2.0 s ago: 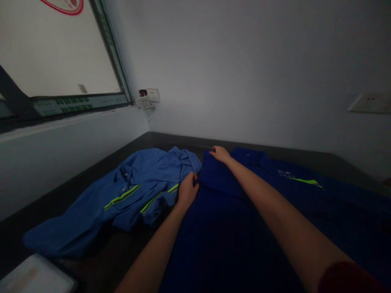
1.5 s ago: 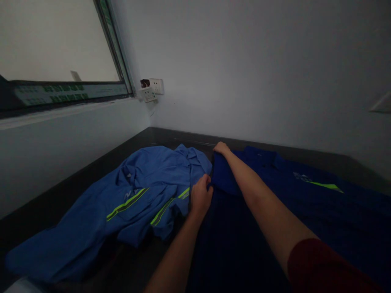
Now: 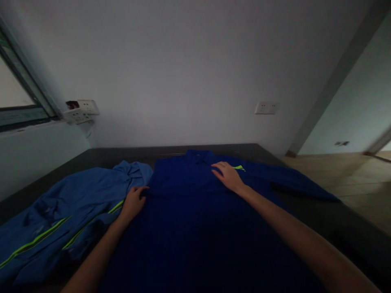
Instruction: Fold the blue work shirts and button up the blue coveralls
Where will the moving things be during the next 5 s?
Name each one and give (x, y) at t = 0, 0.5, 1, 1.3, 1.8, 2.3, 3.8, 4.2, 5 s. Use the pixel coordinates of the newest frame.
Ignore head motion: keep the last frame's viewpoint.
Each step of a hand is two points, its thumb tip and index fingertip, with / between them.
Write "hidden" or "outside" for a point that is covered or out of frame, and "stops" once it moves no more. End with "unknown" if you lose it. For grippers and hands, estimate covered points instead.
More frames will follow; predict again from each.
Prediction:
dark blue work shirt: (202, 216) (205, 212) (204, 214) (206, 213) (202, 216) (202, 216) (209, 206) (209, 218) (209, 223)
left hand: (142, 195)/(149, 187) (166, 169)/(165, 164) (166, 170)/(164, 164) (171, 168)/(170, 163) (179, 171)/(179, 165) (190, 170)/(190, 164) (268, 175)/(266, 167) (182, 169)/(191, 170) (190, 176)/(186, 174)
right hand: (214, 172)/(212, 168) (239, 175)/(244, 179) (247, 176)/(249, 173) (244, 170)/(244, 159) (224, 183)/(223, 175) (233, 184)/(231, 177) (297, 148)/(298, 139) (235, 209)/(225, 192) (257, 189)/(252, 185)

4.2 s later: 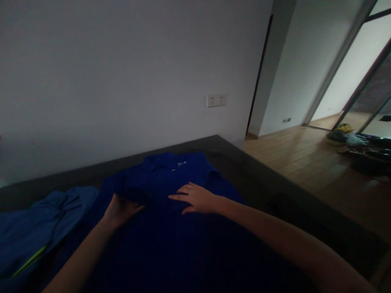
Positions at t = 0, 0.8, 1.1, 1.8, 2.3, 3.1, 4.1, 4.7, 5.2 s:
dark blue work shirt: (171, 224) (173, 229) (170, 228) (170, 229) (168, 226) (169, 221) (165, 205) (176, 207) (164, 207)
left hand: (124, 184)/(139, 181) (135, 188)/(133, 188) (119, 166)/(115, 161) (119, 198)/(115, 185) unknown
right hand: (181, 211)/(170, 196) (211, 181)/(207, 178) (212, 178)/(209, 172) (211, 180)/(208, 180) (213, 182)/(209, 178) (215, 173)/(216, 171) (220, 171)/(218, 169) (220, 168)/(214, 166) (206, 183)/(204, 175)

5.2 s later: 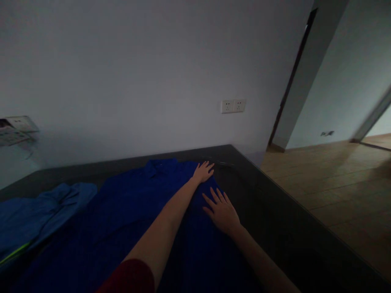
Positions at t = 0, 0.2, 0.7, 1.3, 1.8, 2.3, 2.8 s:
dark blue work shirt: (156, 220) (164, 226) (165, 262) stops
left hand: (213, 170)/(214, 164) (213, 171)/(218, 166) (115, 209)/(121, 195) (84, 227)/(98, 214) unknown
right hand: (203, 207)/(203, 194) (203, 207)/(203, 194) (203, 208)/(204, 194) (206, 206)/(206, 194) outside outside outside

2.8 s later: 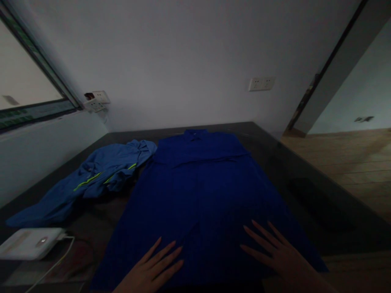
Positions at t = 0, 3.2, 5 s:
dark blue work shirt: (202, 199) (208, 185) (232, 201)
left hand: (154, 276)/(185, 264) (166, 152)/(164, 150) (247, 139)/(240, 141)
right hand: (271, 258)/(244, 248) (162, 228)/(158, 230) unknown

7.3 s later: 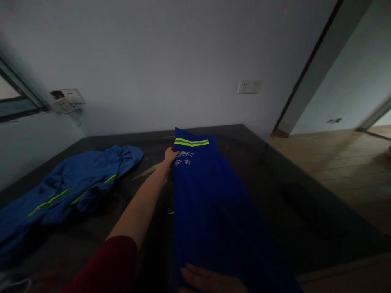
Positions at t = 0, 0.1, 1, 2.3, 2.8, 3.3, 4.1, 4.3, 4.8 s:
dark blue work shirt: (211, 203) (203, 212) (206, 236) (206, 236) (220, 247) (231, 255) (201, 200) (197, 198) (198, 201)
left hand: (180, 152)/(175, 149) (172, 155)/(164, 150) (189, 215)/(197, 202) outside/(196, 287) unknown

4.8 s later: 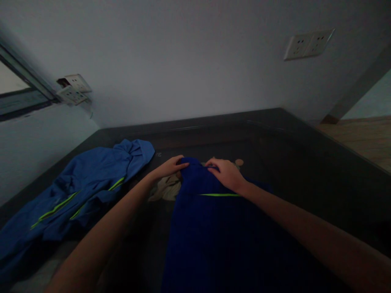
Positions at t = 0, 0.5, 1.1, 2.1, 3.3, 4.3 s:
dark blue work shirt: (226, 232) (226, 238) (241, 272) outside (227, 226) (225, 230)
left hand: (189, 165)/(186, 166) (187, 164)/(186, 159) (195, 176)/(197, 164) (186, 229)/(189, 213) (182, 168)/(183, 171) (210, 175)/(211, 163)
right hand: (210, 170)/(205, 169) (192, 180)/(190, 167) (265, 183)/(256, 182) (272, 220)/(273, 207) (242, 150)/(240, 147) (233, 193)/(234, 175)

